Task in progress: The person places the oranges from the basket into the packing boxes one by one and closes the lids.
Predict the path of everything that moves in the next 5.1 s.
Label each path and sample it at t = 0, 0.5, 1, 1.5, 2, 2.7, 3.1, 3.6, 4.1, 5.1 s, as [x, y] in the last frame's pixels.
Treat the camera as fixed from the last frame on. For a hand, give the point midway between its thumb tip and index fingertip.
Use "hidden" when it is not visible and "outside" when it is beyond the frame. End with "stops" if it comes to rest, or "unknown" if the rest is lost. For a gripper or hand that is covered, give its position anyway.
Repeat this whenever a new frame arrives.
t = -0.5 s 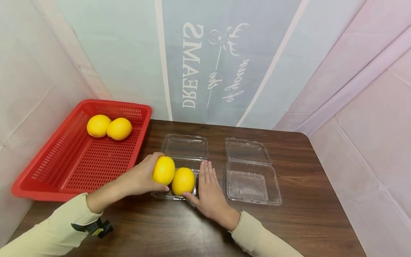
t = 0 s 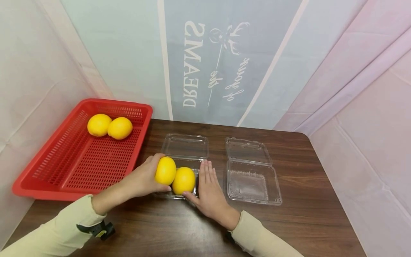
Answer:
left hand: [170, 173] [170, 173] [172, 174] [174, 176] [174, 177] [171, 171] [169, 163] [168, 157] [167, 152] [169, 150]

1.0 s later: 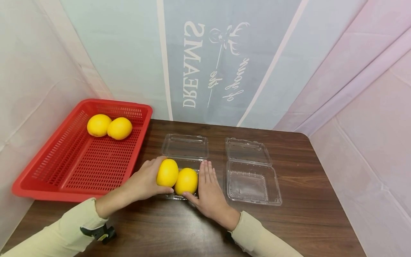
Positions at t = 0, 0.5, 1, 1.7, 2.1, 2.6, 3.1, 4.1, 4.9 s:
left hand: [172, 175] [173, 176] [173, 178] [171, 172] [168, 164] [168, 158] [167, 152] [168, 151] [168, 148]

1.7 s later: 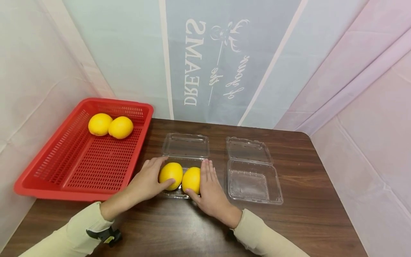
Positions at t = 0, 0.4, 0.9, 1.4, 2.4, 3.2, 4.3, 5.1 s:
left hand: [172, 170] [170, 162] [169, 156] [168, 151] [169, 150] [169, 147] [163, 138] [162, 140]
right hand: [197, 177] [198, 173] [201, 162] [205, 152] [207, 150] [210, 145] [214, 142] [214, 149]

